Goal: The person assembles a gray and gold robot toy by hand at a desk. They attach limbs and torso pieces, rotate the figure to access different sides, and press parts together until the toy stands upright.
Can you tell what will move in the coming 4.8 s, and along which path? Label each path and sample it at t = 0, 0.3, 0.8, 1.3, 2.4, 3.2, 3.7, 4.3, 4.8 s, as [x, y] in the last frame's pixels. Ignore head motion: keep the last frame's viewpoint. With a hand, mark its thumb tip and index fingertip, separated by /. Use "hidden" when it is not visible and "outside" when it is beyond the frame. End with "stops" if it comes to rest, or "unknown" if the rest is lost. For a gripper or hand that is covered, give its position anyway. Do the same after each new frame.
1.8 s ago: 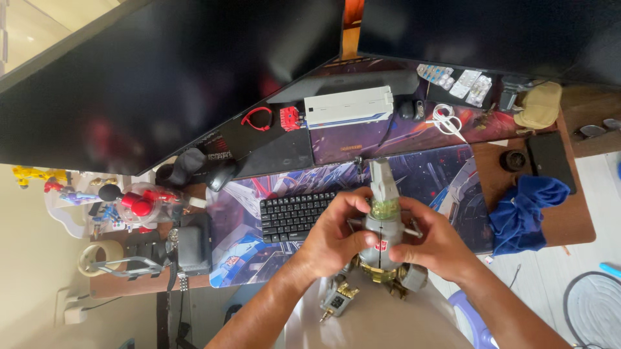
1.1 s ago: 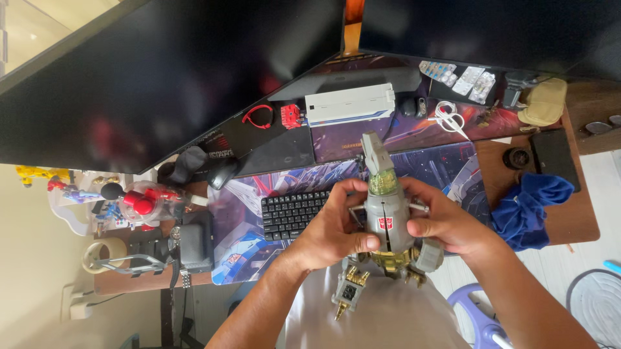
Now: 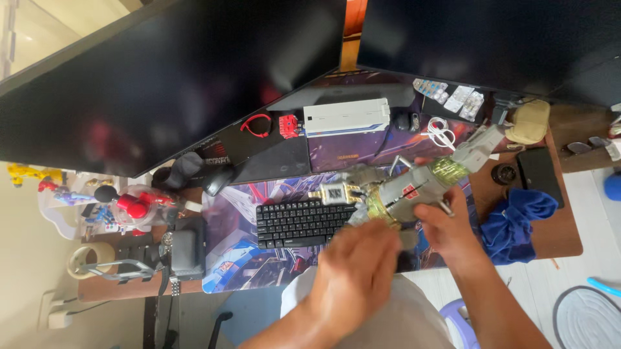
gray and gold robot dinosaur toy: [406, 194] [406, 193] [410, 197] [413, 198] [433, 204] [441, 212] [429, 211] [417, 206] [413, 208]
left hand: [392, 247]/[392, 231] [404, 227]/[378, 179] [417, 227]/[389, 178] [424, 230]/[398, 182] [380, 245]/[391, 224] [402, 219]/[393, 194] [434, 242]/[406, 198] [413, 226]/[392, 201] [430, 241]/[395, 201]
right hand: [418, 210]/[418, 162] [407, 210]/[420, 165] [411, 210]/[416, 160] [425, 206]/[424, 159] [464, 193]/[430, 163] [466, 212]/[434, 166] [454, 221]/[418, 172] [428, 216]/[402, 177] [427, 220]/[404, 174]

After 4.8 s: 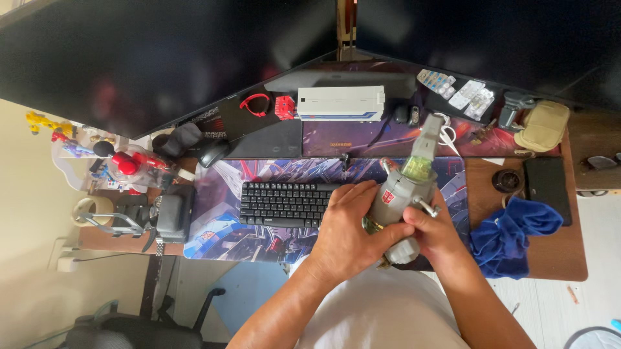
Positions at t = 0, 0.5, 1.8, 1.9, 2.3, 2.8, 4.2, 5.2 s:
gray and gold robot dinosaur toy: [400, 201] [387, 195] [382, 207] [382, 206] [413, 184] [433, 163] [448, 166] [433, 160]
left hand: [407, 233]/[381, 190] [398, 216]/[373, 183] [388, 160]/[360, 143] [388, 160]/[358, 147] [385, 217]/[363, 188] [405, 248]/[386, 239] [385, 197]/[377, 179] [421, 247]/[411, 223]
right hand: [411, 213]/[402, 169] [411, 215]/[398, 168] [402, 206]/[378, 187] [402, 205]/[383, 178] [443, 179]/[405, 159] [470, 160]/[432, 136] [491, 164]/[454, 138] [470, 161]/[448, 130]

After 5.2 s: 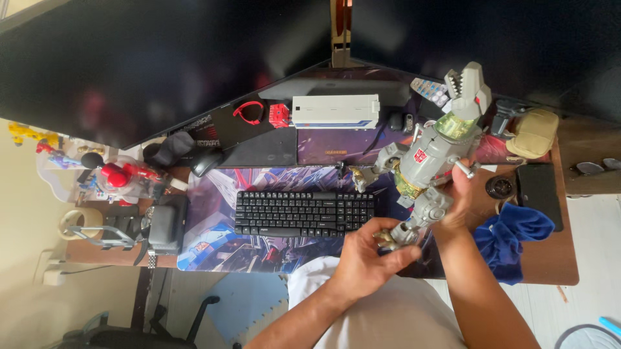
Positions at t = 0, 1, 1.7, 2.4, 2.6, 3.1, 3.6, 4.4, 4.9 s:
gray and gold robot dinosaur toy: [427, 165] [412, 172] [410, 184] [412, 191] [406, 198] [402, 197] [405, 201] stops
left hand: [417, 252]/[406, 228] [389, 227]/[387, 211] [398, 232]/[383, 199] [370, 233]/[355, 200] [326, 185]/[338, 191] [400, 241]/[392, 223] [390, 274]/[393, 239] [400, 269]/[400, 247] [390, 261]/[395, 242]
right hand: [462, 166]/[440, 135] [431, 148]/[390, 144] [401, 204]/[387, 190] [404, 202]/[391, 198] [405, 210]/[385, 212] [401, 211]/[382, 210] [404, 212]/[384, 214] [409, 213]/[392, 218] [405, 220]/[395, 230]

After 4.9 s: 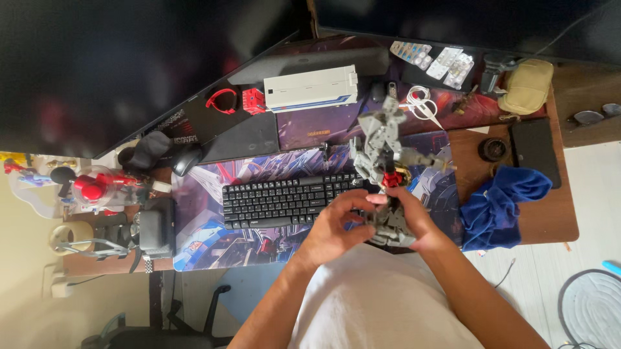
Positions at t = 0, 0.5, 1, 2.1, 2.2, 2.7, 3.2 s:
left hand: [373, 235]/[376, 215] [379, 245]/[379, 215] [381, 249]/[383, 229] [385, 235]/[385, 227] [385, 236]/[384, 227] [382, 247]/[377, 233] [377, 242]/[375, 229]
right hand: [392, 189]/[382, 200] [404, 214]/[385, 214] [389, 251]/[398, 210] [397, 247]/[399, 224] [396, 248]/[398, 222] [393, 250]/[393, 226] [391, 247]/[389, 222]

